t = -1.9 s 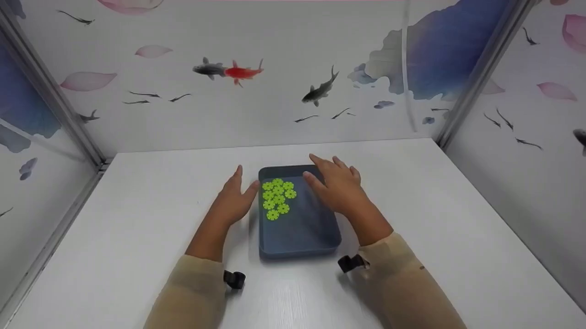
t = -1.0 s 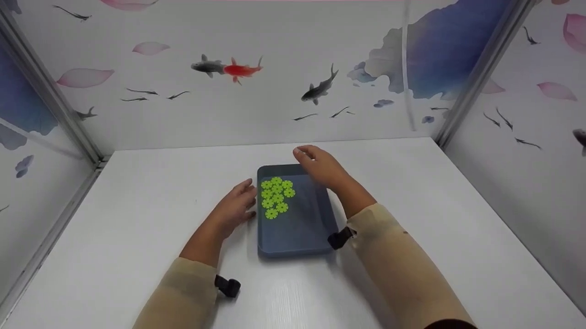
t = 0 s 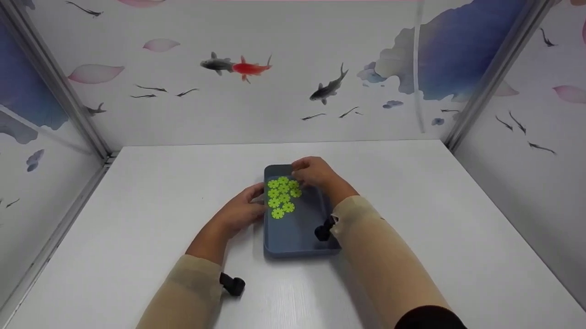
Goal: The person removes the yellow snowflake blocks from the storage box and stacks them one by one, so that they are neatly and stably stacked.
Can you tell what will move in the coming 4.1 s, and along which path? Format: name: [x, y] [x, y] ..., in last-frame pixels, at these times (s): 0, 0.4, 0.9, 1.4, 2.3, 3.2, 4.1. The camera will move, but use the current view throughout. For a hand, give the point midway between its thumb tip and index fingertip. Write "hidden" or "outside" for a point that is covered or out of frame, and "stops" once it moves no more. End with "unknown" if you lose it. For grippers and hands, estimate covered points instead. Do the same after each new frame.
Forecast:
yellow snowflake block: [293, 185] [293, 185] [293, 185] [293, 184] [294, 183] [295, 181] [297, 164]
right hand: [296, 172] [297, 177] [300, 180] [299, 182] [299, 180] [300, 180] [304, 161]

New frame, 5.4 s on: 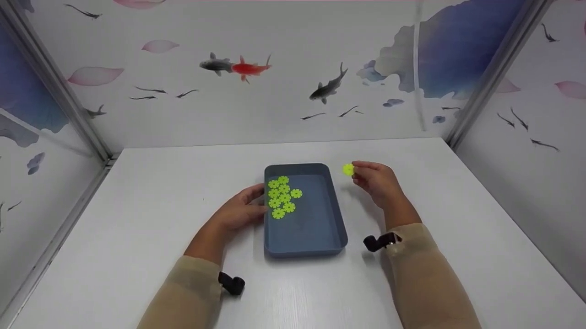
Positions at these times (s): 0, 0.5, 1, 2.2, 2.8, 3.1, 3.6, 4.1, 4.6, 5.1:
yellow snowflake block: [349, 169] [351, 179] [350, 184] stops
right hand: [356, 168] [359, 177] [359, 181] [360, 178] [343, 169] [333, 169] [313, 172] [295, 171] [293, 175] [297, 185]

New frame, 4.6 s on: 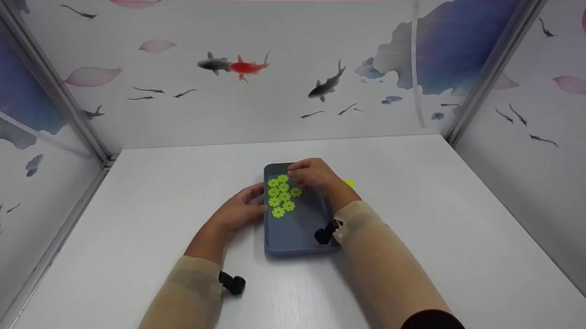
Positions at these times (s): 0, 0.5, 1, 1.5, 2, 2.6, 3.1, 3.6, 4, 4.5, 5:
yellow snowflake block: [296, 192] [296, 192] [295, 192] [295, 188] [295, 186] [293, 174] [305, 159] [332, 164] [348, 171] [350, 178] [350, 181]
right hand: [292, 173] [297, 184] [299, 189] [298, 187] [300, 179] [299, 167] [312, 155] [340, 159] [356, 167] [359, 173] [359, 177]

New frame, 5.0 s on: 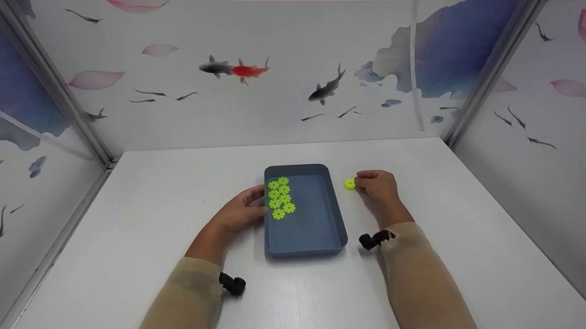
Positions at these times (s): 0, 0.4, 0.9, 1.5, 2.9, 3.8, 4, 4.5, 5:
right hand: [359, 180] [360, 180] [361, 181] [360, 180] [324, 165] [291, 167] [291, 168] [291, 176] [291, 179]

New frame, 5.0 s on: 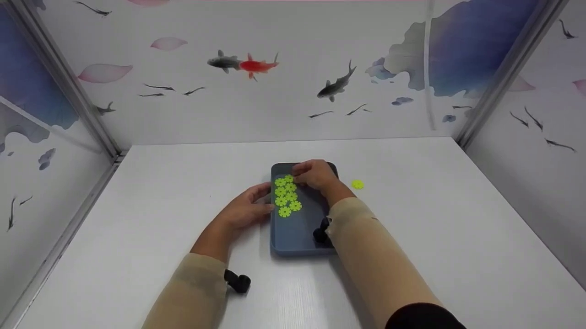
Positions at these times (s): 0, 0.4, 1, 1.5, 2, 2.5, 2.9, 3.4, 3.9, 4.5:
yellow snowflake block: [289, 178] [289, 178] [291, 179] [292, 178] [290, 175] [288, 169] [288, 166] [287, 162] [301, 152] [347, 155]
right hand: [298, 177] [298, 177] [298, 178] [299, 175] [298, 170] [296, 164] [297, 161] [296, 158] [310, 149] [355, 151]

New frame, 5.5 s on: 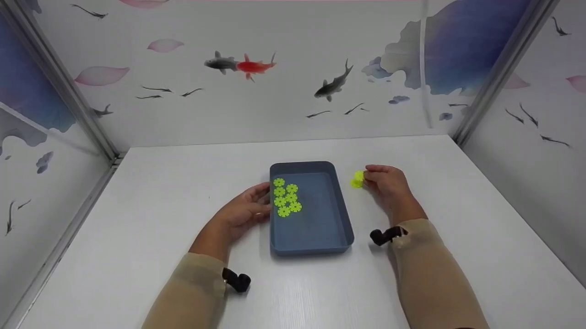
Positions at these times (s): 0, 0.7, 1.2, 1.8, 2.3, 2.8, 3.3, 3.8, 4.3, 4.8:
right hand: [367, 172] [366, 175] [366, 177] [368, 177] [356, 166] [332, 164] [316, 163] [304, 161] [297, 171] [298, 182]

